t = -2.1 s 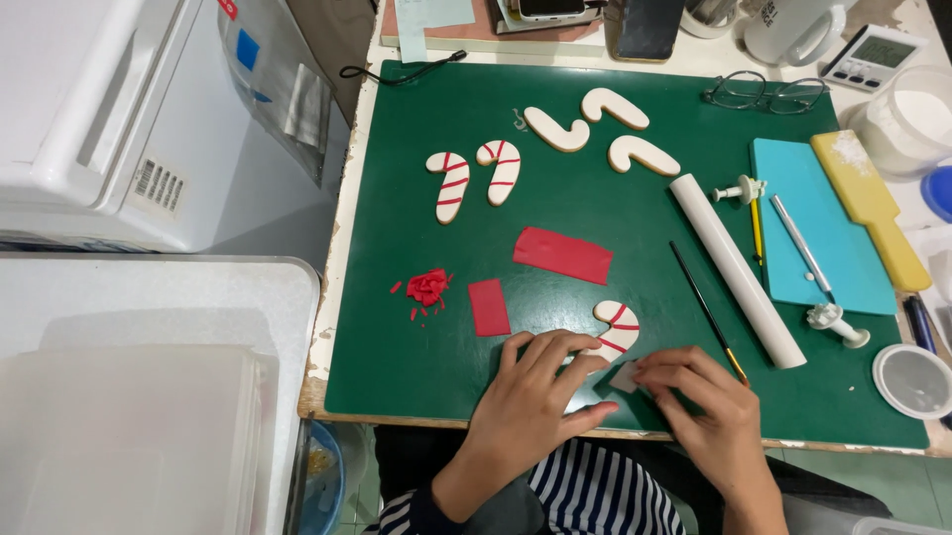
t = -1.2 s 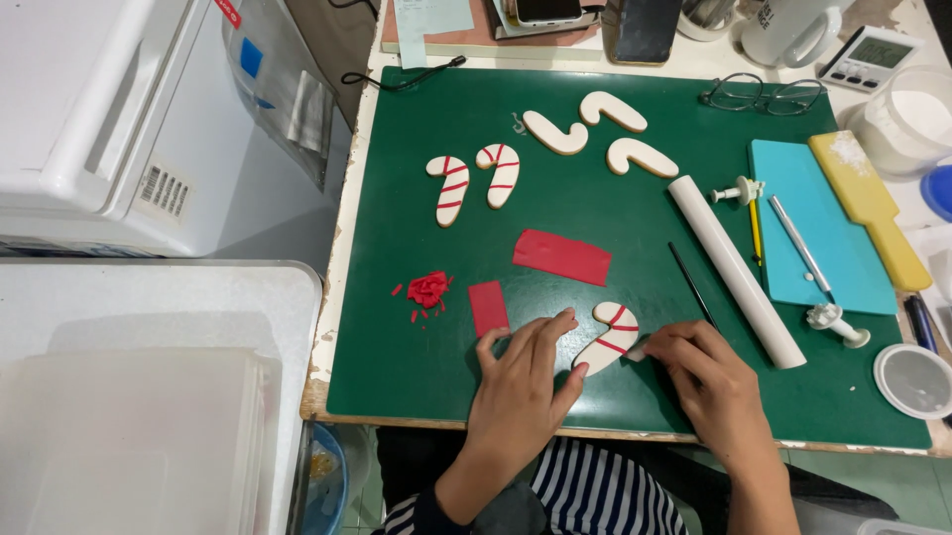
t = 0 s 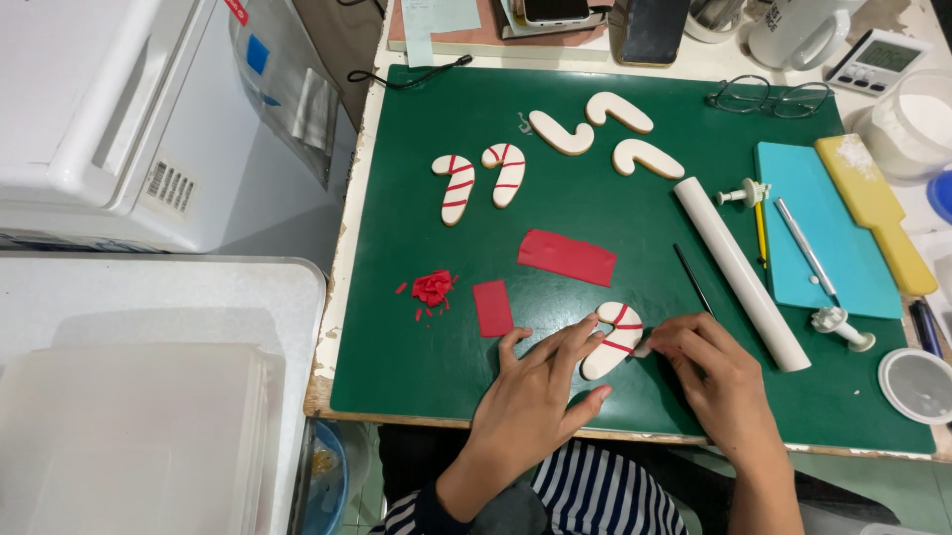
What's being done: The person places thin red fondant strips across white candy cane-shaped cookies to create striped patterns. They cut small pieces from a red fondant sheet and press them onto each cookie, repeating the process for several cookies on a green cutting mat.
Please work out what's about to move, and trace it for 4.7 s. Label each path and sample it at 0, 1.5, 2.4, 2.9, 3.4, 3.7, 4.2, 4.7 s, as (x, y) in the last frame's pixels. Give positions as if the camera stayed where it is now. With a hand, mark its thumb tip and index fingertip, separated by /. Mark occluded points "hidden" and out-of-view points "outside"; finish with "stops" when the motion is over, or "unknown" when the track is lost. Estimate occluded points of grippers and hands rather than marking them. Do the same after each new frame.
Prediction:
small metal blade: (643, 348) (484, 336) (479, 335) (479, 336) (480, 335) (479, 334) (481, 335) (489, 355)
red-striped candy cane cookie: (619, 339) (599, 330) stops
thin red fondant strip: hidden hidden hidden hidden hidden (477, 339) (479, 340) (486, 363)
left hand: (605, 387)/(596, 321) (422, 323)/(425, 311) (417, 326)/(416, 302) stops
right hand: (667, 345)/(647, 352) (495, 336)/(479, 331) (493, 336)/(477, 330) (497, 338)/(481, 335) (497, 338)/(481, 333) (499, 336)/(483, 332) (502, 337)/(486, 332) (514, 352)/(496, 348)

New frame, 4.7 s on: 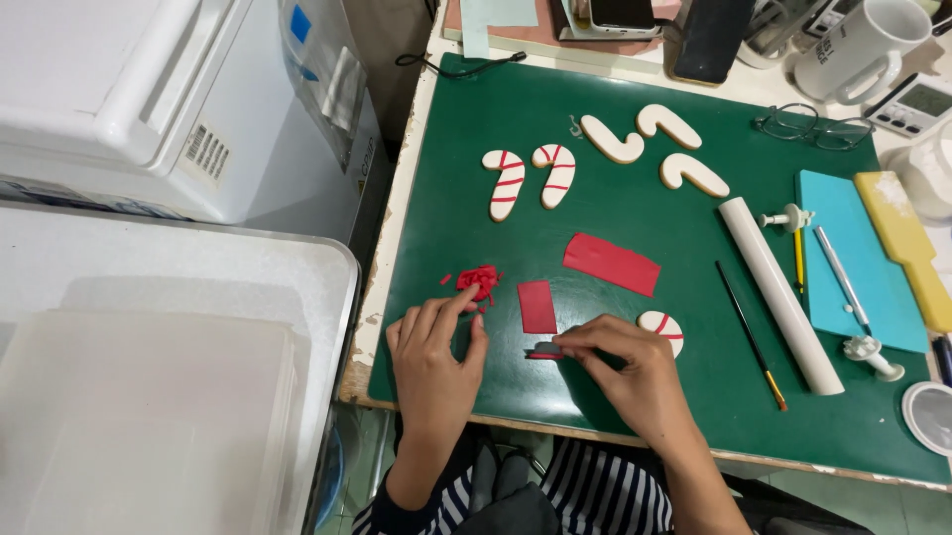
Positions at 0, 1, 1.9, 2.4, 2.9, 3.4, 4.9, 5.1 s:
small metal blade: (546, 349) (667, 356) (666, 357) (666, 355) (664, 353) (664, 359) (686, 373) (685, 371)
thin red fondant strip: (543, 357) (660, 363) (661, 364) (663, 365) (654, 361) (655, 362) stops
left hand: (475, 319)/(478, 290) (641, 409)/(639, 358) (640, 407)/(646, 367) (642, 405)/(652, 370) (638, 400)/(660, 374) (638, 401)/(657, 376) (637, 398)/(656, 362) (638, 397)/(653, 355)
right hand: (571, 349)/(555, 343) (689, 367)/(677, 350) (685, 366)/(674, 348) (678, 368)/(674, 349) (680, 363)/(674, 343) (675, 368)/(674, 364) (716, 375)/(693, 374) (716, 374)/(696, 376)

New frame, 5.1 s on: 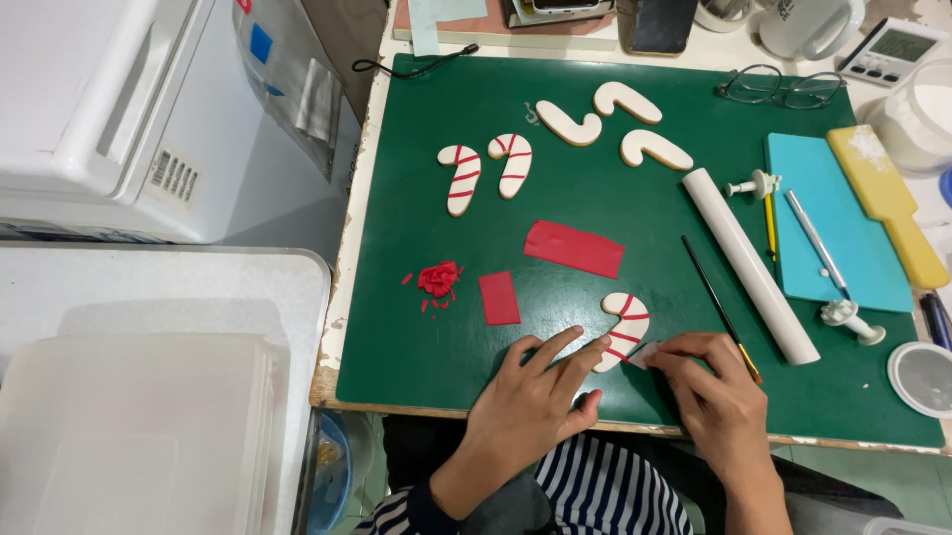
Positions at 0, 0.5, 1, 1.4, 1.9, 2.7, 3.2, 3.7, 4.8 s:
small metal blade: (641, 357) (639, 354) (637, 355) (637, 356) (613, 390) hidden hidden hidden hidden
red-striped candy cane cookie: (625, 330) (625, 330) (626, 330) (625, 330) (627, 331) (629, 332) (631, 331) (632, 330) (575, 167)
thin red fondant strip: (614, 354) (611, 352) (611, 352) (611, 352) (615, 351) (614, 351) (616, 350) (614, 347) (568, 177)
left hand: (596, 387)/(603, 343) (595, 384)/(594, 341) (594, 383)/(594, 340) (595, 383)/(594, 340) (611, 402)/(597, 386) (438, 310)/(453, 292) (599, 370)/(599, 341) (615, 384)/(605, 341) (567, 191)/(555, 180)
right hand: (672, 357)/(652, 361) (667, 358)/(643, 359) (668, 358)/(644, 359) (662, 360)/(642, 360) (632, 397)/(621, 394) (671, 401)/(661, 407) (673, 401)/(658, 405) (680, 392)/(670, 394) (728, 380)/(716, 377)

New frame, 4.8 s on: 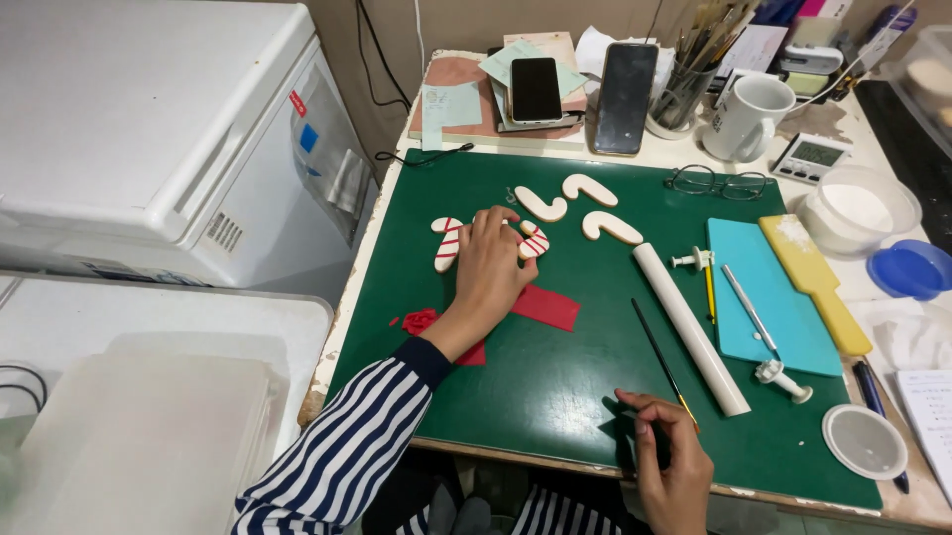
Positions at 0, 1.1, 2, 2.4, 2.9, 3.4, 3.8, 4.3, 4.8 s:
small metal blade: hidden hidden (597, 362) (466, 359) (462, 361) (456, 347) (450, 348) stops
plain white candy cane cookie: (538, 207) (535, 196) (545, 395) (526, 413) stops
left hand: (527, 259)/(517, 250) (512, 194)/(522, 184) (543, 426)/(525, 414) (440, 377)/(435, 353) (430, 371)/(437, 353) (434, 371)/(437, 349) (427, 369)/(429, 356) stops
right hand: (647, 421)/(638, 418) (645, 417)/(636, 414) (613, 364)/(609, 356) (477, 363)/(473, 357) (469, 376)/(469, 372) (467, 356)/(461, 348) (469, 349)/(457, 343) (463, 359)/(456, 351) (462, 359)/(454, 350)

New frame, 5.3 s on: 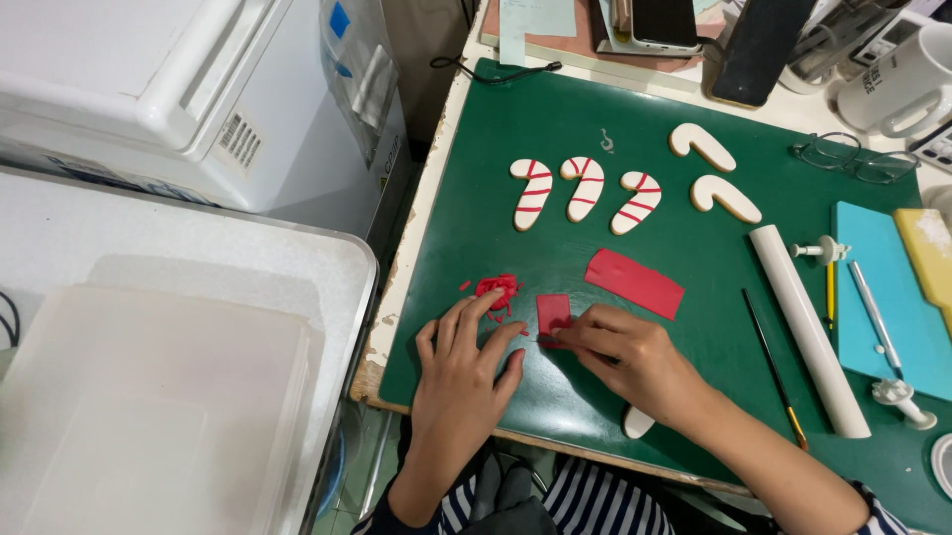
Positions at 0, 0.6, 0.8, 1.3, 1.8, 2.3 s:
small metal blade: (549, 339) (549, 341) (550, 341) (553, 341) (560, 353) (668, 329)
plain white candy cane cookie: (638, 422) (638, 422) (638, 422) (638, 422) (638, 422) (658, 394)
thin red fondant strip: hidden hidden hidden (554, 347) (560, 362) (666, 339)
left hand: (517, 351)/(521, 330) (517, 351)/(521, 330) (517, 351)/(521, 330) (514, 350)/(520, 330) (517, 353)/(519, 320) (666, 443)/(647, 376)
right hand: (568, 350)/(553, 335) (570, 353)/(556, 341) (573, 351)/(559, 340) (572, 351)/(560, 341) (578, 353)/(566, 346) (695, 336)/(676, 323)

